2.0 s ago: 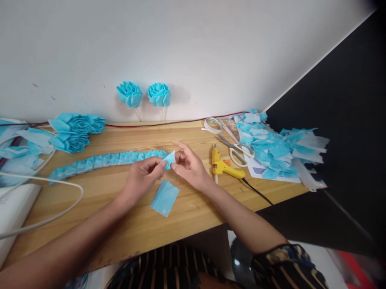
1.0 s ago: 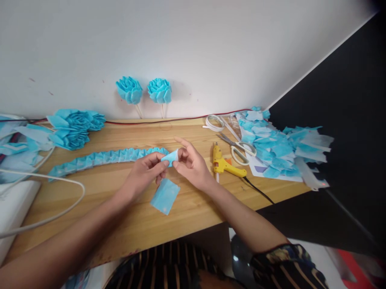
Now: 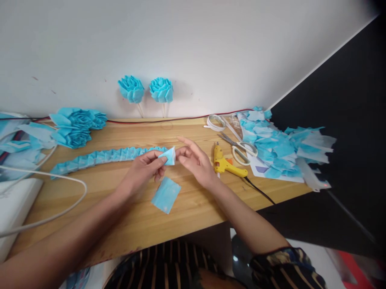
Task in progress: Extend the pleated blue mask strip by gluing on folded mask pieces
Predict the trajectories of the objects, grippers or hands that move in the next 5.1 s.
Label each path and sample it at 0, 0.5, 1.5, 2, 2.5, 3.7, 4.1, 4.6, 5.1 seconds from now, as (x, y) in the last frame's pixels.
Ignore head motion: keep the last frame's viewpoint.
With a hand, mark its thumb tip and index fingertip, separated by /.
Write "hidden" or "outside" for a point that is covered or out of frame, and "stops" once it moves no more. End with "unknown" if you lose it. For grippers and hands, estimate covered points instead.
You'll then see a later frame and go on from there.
small folded blue mask piece: (169, 157) (169, 157) (169, 158) (173, 162) (173, 162) (172, 162) (174, 163) (171, 163) (168, 162)
yellow hot glue gun: (224, 165) (224, 165) (237, 168) (218, 174) (215, 173) (225, 164) stops
left hand: (168, 157)/(165, 163) (168, 158)/(164, 165) (170, 159)/(163, 167) (171, 162)/(166, 171) (171, 163)/(165, 172) (172, 162)/(165, 170) (173, 165)/(167, 173) (171, 162)/(164, 172) (170, 159)/(164, 166)
right hand: (179, 158)/(176, 137) (193, 147)/(187, 141) (223, 179)/(218, 176) (213, 181)/(205, 186) (210, 181)/(208, 191) (226, 170)/(223, 150) (188, 161)/(181, 139) (179, 156)/(168, 136) (178, 159)/(163, 146)

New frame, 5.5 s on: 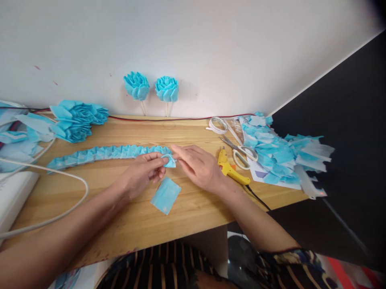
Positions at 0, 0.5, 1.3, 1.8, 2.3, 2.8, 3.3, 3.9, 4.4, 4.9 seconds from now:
small folded blue mask piece: (170, 161) (170, 160) (169, 159) (171, 164) (172, 153) (171, 159) (170, 158) (166, 154) stops
right hand: (184, 162)/(171, 144) (186, 162)/(175, 145) (186, 161)/(178, 139) (177, 162)/(166, 147) (177, 154)/(172, 137) (177, 154)/(171, 141) (177, 158)/(170, 143) (220, 132)/(211, 136) (245, 126)/(240, 125) (239, 128)/(238, 130)

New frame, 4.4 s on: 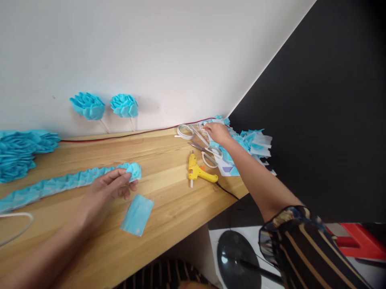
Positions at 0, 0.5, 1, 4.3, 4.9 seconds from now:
small folded blue mask piece: (133, 172) (132, 170) (147, 183) (147, 183) (146, 175)
bare wooden stick: hidden hidden hidden (194, 150) (152, 161)
clear chopstick packet: (201, 136) (200, 136) (193, 114) hidden (216, 159)
left hand: (131, 173)/(129, 181) (131, 171)/(131, 179) (129, 172)/(130, 177) (89, 249)/(103, 228) (119, 178)/(126, 180)
right hand: (207, 130)/(203, 129) (203, 132)/(204, 134) (215, 80)/(213, 87) (197, 161)/(193, 159) (155, 175)/(152, 175)

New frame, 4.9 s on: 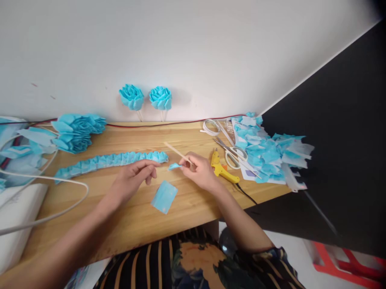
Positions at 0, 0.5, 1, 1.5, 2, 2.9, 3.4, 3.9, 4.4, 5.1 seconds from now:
small folded blue mask piece: (175, 166) (160, 176) (158, 172) (156, 170) (155, 170) (156, 174) (153, 172) (155, 173) (155, 174) (151, 169)
bare wooden stick: (181, 155) (167, 165) (160, 161) (178, 157) (175, 166) (172, 170) (170, 170) (171, 170) (169, 169) (173, 167)
left hand: (155, 166)/(159, 168) (154, 167)/(161, 170) (155, 167)/(160, 164) (154, 167)/(154, 163) (153, 167)/(154, 161) (155, 169)/(155, 164) (153, 165)/(153, 162) (155, 169)/(156, 162) (155, 172)/(157, 163) (153, 168)/(152, 160)
right hand: (182, 167)/(180, 168) (170, 169)/(166, 173) (168, 168)/(163, 169) (194, 162)/(188, 157) (192, 169)/(186, 169) (188, 170)/(185, 172) (190, 170)/(183, 167) (191, 170)/(185, 169) (190, 169)/(183, 169) (192, 171)/(186, 170)

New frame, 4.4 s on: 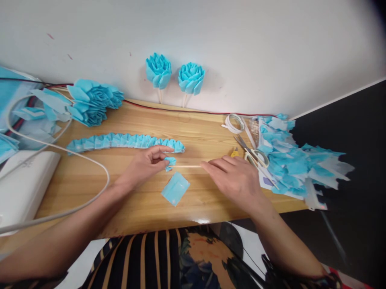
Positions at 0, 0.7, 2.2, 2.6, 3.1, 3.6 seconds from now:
small folded blue mask piece: (170, 164) (168, 158) (172, 160) (176, 157) (202, 144) (195, 160)
bare wooden stick: (197, 166) (202, 164) (214, 157) stops
left hand: (171, 162)/(173, 153) (171, 157)/(169, 149) (174, 157)/(173, 148) (162, 144)/(171, 148) (160, 148)/(152, 169) (165, 150)/(159, 165)
right hand: (211, 167)/(203, 165) (213, 170)/(205, 167) (179, 158)/(179, 162) (184, 155)/(184, 159) (209, 142)/(207, 147) (198, 152)/(193, 157)

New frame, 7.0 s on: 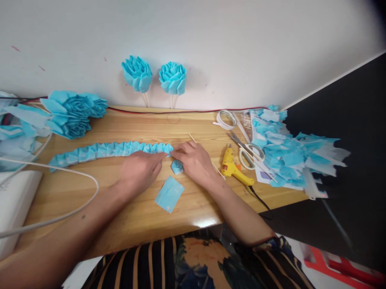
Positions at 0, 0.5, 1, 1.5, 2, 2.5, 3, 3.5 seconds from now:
yellow hot glue gun: (232, 169) (232, 169) (232, 169) (232, 169) (232, 169) (232, 169) (231, 168) (243, 164)
right hand: (178, 156)/(170, 155) (177, 157)/(169, 156) (182, 155)/(169, 154) (179, 157)/(166, 144) (181, 156)/(170, 142) (181, 156)/(168, 144) (243, 169)/(239, 153) (245, 172)/(247, 154)

